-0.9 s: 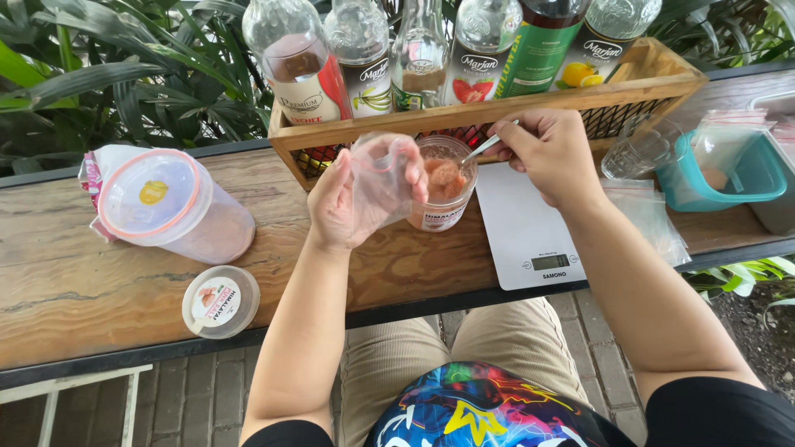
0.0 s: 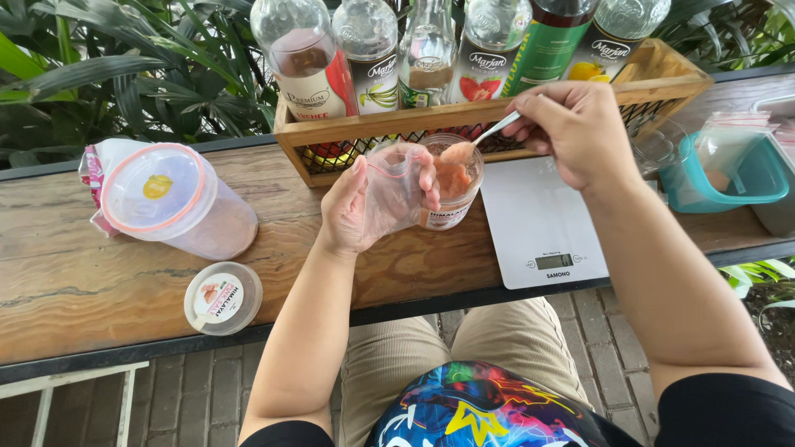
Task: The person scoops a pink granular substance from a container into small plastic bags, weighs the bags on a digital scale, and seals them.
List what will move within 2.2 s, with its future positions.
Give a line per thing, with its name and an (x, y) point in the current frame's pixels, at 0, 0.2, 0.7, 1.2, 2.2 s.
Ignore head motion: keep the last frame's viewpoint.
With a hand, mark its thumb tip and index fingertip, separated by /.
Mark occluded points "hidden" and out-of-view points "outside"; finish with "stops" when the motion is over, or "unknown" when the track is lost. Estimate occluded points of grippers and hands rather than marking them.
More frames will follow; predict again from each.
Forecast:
metal spoon: (484, 135) (479, 114) (401, 175) (483, 122) (470, 152)
right hand: (517, 100)/(511, 106) (516, 71)/(508, 84) (419, 128)/(421, 147) (517, 80)/(510, 90) (494, 128)/(489, 123)

